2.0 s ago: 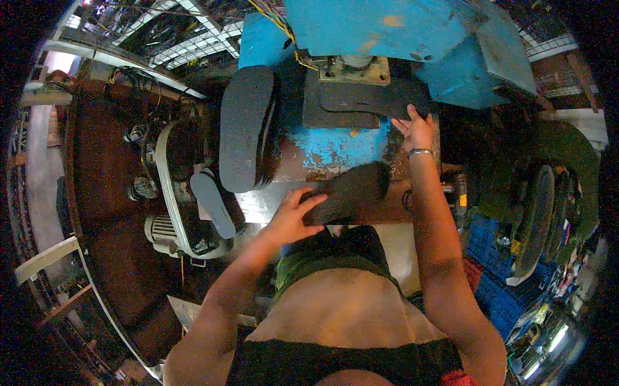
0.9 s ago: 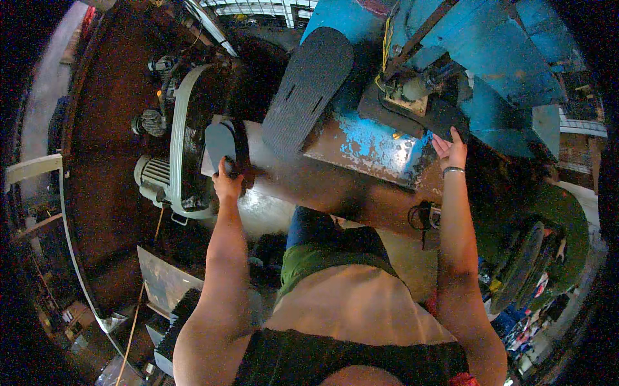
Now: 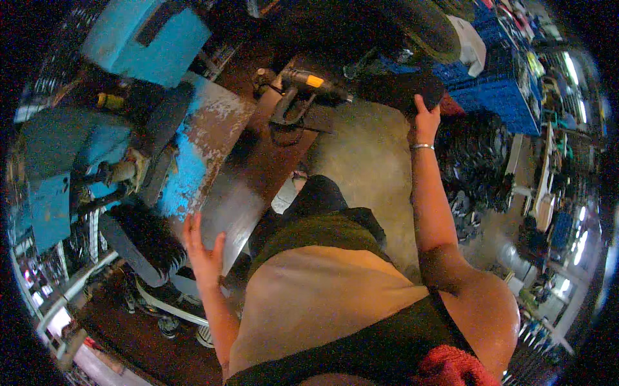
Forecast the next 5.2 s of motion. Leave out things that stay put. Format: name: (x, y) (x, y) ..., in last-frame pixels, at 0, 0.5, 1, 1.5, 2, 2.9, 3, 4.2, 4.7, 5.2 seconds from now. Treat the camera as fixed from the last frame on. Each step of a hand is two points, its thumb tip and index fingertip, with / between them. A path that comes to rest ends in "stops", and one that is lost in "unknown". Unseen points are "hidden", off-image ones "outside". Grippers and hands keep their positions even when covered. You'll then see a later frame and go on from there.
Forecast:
dark rubber sandal sole: (166, 121) (166, 121) (166, 121) (164, 139) (196, 184) (124, 247) stops
dark rubber sandal sole: (399, 92) (391, 105) (381, 103) (339, 62) (145, 128) (169, 113) (168, 115) (160, 127) stops
dark rubber sandal sole: (186, 285) (186, 285) (186, 285) (186, 285) (186, 285) (186, 285) (186, 285) (246, 220) (407, 103) (390, 108)
left hand: (221, 234)/(198, 212) (237, 232)/(221, 208) (231, 222)/(216, 197) (197, 135)/(185, 110) (229, 168)/(216, 140) (158, 257)/(143, 266) (160, 265)/(147, 275) (262, 255)/(236, 241) (243, 213)/(221, 188) (240, 219)/(220, 194)
right hand: (414, 95)/(423, 92) (406, 108)/(412, 106) (396, 104)/(404, 102) (388, 75)/(390, 61) (164, 97)/(170, 82) (187, 93)/(193, 85) (187, 93)/(193, 86) (243, 183)/(242, 175) (424, 110)/(436, 107) (409, 113)/(419, 110)

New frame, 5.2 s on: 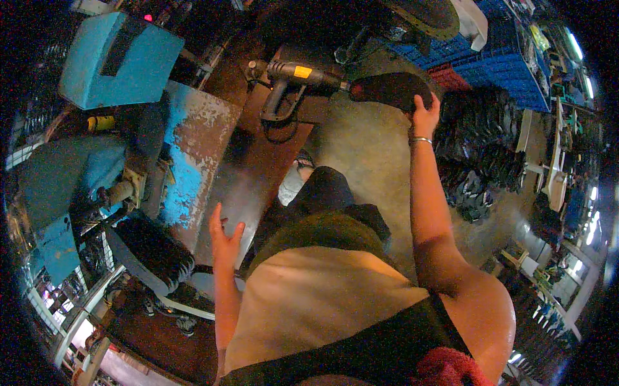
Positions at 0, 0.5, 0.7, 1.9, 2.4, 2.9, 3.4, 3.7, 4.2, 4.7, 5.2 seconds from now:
dark rubber sandal sole: (152, 137) (152, 137) (152, 137) (193, 247) (133, 268) stops
dark rubber sandal sole: (392, 91) (376, 89) (395, 87) (169, 133) (175, 112) (175, 107) (154, 142) stops
dark rubber sandal sole: (201, 284) (201, 284) (201, 284) (201, 284) (201, 284) (211, 277) (196, 246) (343, 82) (379, 88) (378, 87) (405, 78)
left hand: (242, 224)/(219, 202) (236, 212)/(213, 191) (217, 189)/(195, 173) (230, 268)/(204, 258) (175, 269)/(153, 280) (238, 269)/(222, 281) (236, 273)/(207, 268) (226, 252)/(197, 239) (232, 240)/(212, 220) (238, 236)/(220, 215) (204, 176)/(181, 156)
right hand: (413, 95)/(424, 92) (396, 89)/(410, 84) (416, 87)/(430, 83) (174, 105)/(178, 92) (176, 101)/(187, 76) (178, 96)/(189, 78) (193, 223)/(184, 202) (375, 80)/(380, 74) (398, 89)/(406, 87) (399, 84)/(407, 82) (427, 77)/(435, 72)

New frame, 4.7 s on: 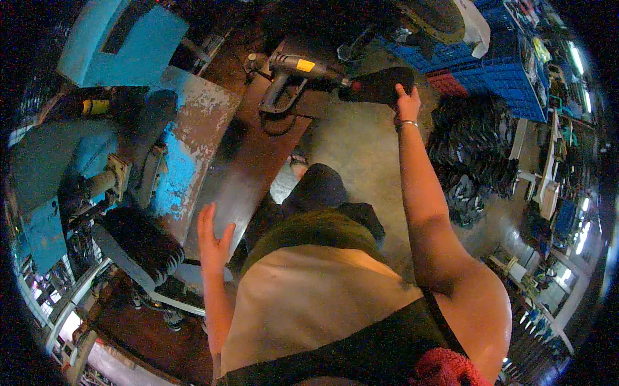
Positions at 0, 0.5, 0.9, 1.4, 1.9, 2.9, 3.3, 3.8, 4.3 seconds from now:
dark rubber sandal sole: (150, 130) (150, 130) (152, 162) (210, 208) (113, 278) (120, 258) stops
dark rubber sandal sole: (377, 86) (405, 78) (172, 90) (156, 126) (159, 111) (148, 124) stops
dark rubber sandal sole: (189, 275) (189, 275) (189, 275) (189, 275) (194, 273) (202, 271) (236, 236) (399, 78) (382, 89)
left hand: (230, 227)/(212, 205) (198, 164)/(177, 142) (195, 122)/(181, 95) (230, 237)/(205, 220) (146, 276)/(127, 290) (225, 267)/(212, 277) (262, 276)/(238, 260) (234, 230)/(209, 209) (231, 225)/(209, 201)
right hand: (397, 84)/(405, 83) (427, 79)/(434, 74) (223, 52)/(231, 35) (162, 95)/(171, 74) (164, 91)/(172, 75) (175, 93)/(186, 79) (248, 208)/(255, 209) (413, 88)/(420, 83) (395, 92)/(399, 91)

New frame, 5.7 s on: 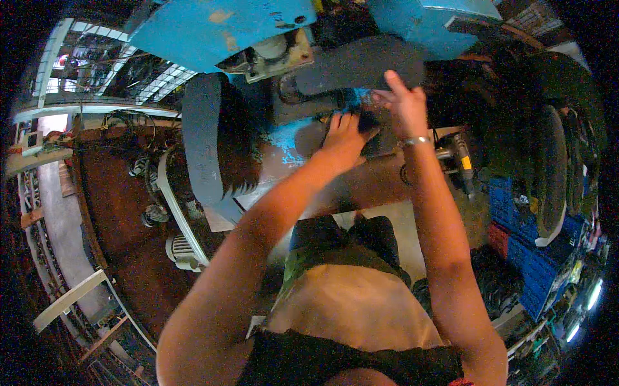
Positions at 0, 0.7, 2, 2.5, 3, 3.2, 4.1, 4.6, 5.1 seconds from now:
dark rubber sandal sole: (334, 137) (237, 170) (196, 138) stops
dark rubber sandal sole: (356, 68) (351, 76) (341, 68) (341, 68) (341, 68) (341, 68) (350, 85) (338, 143) (326, 182)
dark rubber sandal sole: (228, 209) (228, 209) (303, 213) (495, 229) (483, 218) (486, 220) (491, 137) (339, 74) (344, 74)
left hand: (359, 153)/(375, 124) (254, 232)/(221, 210) (290, 260)/(288, 234) (330, 203)/(339, 171) (321, 215)/(330, 186) (315, 218)/(320, 191) (355, 98)/(366, 66) (330, 175)/(345, 146) (312, 221)/(308, 193)
right hand: (391, 76)/(395, 78) (371, 81)/(377, 83) (386, 165)/(376, 168) (493, 240)/(498, 241) (486, 225)/(489, 226) (489, 232)/(493, 232) (506, 177)/(516, 169) (371, 68)/(378, 61) (369, 72)/(383, 66)

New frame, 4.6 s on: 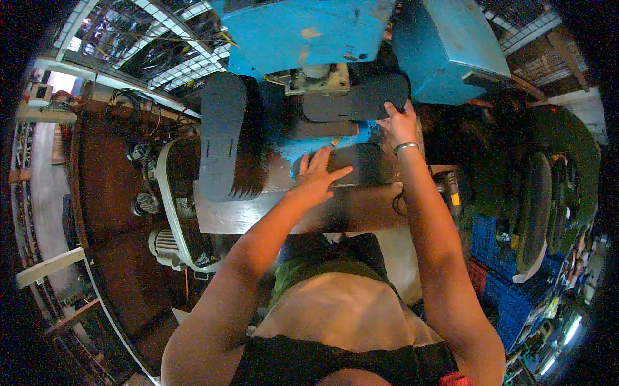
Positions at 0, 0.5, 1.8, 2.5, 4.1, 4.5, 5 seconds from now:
dark rubber sandal sole: (343, 164) (328, 198) (219, 139) (219, 139) (219, 139) hidden hidden
dark rubber sandal sole: (358, 101) (361, 102) (362, 98) (362, 98) (348, 168) (230, 171) (206, 157)
left hand: (332, 192)/(350, 167) (309, 233)/(310, 205) (296, 301)/(290, 292) (292, 275)/(283, 267) (249, 251)/(243, 242) (236, 222)/(234, 216) (226, 192)/(228, 188)
right hand: (386, 101)/(392, 95) (382, 103)/(395, 100) (396, 129)/(390, 126) (394, 124)/(391, 120) (395, 145)/(397, 147) (273, 111)/(292, 92) (230, 142)/(258, 96)

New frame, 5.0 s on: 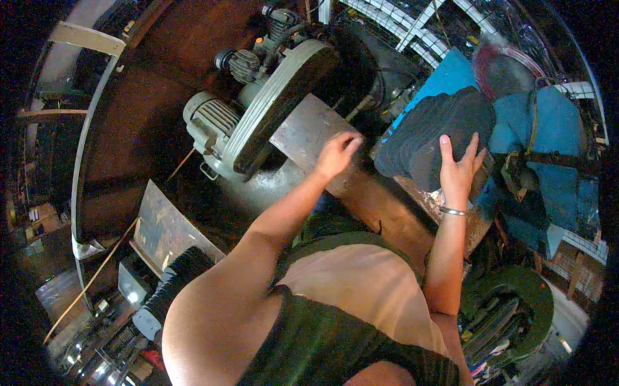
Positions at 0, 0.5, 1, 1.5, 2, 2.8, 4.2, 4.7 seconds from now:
dark rubber sandal sole: (453, 145) (462, 166) hidden hidden hidden hidden hidden hidden
stack of dark rubber soles: (430, 137) (439, 144) (441, 161) (407, 154) (390, 162) (327, 165) (322, 152) (318, 197)
left hand: (357, 142)/(356, 139) (413, 119)/(399, 119) (421, 143)/(406, 126) (391, 155)/(375, 118) (370, 162)/(359, 132) (314, 174)/(292, 147) (312, 156)/(291, 135) (306, 209)/(282, 186)
right hand: (444, 139)/(479, 136) (451, 149)/(479, 146) (466, 186)/(477, 175) (433, 186)/(438, 177) (411, 186)/(424, 176) (351, 165)/(363, 166) (331, 163)/(350, 153) (345, 217)/(358, 175)

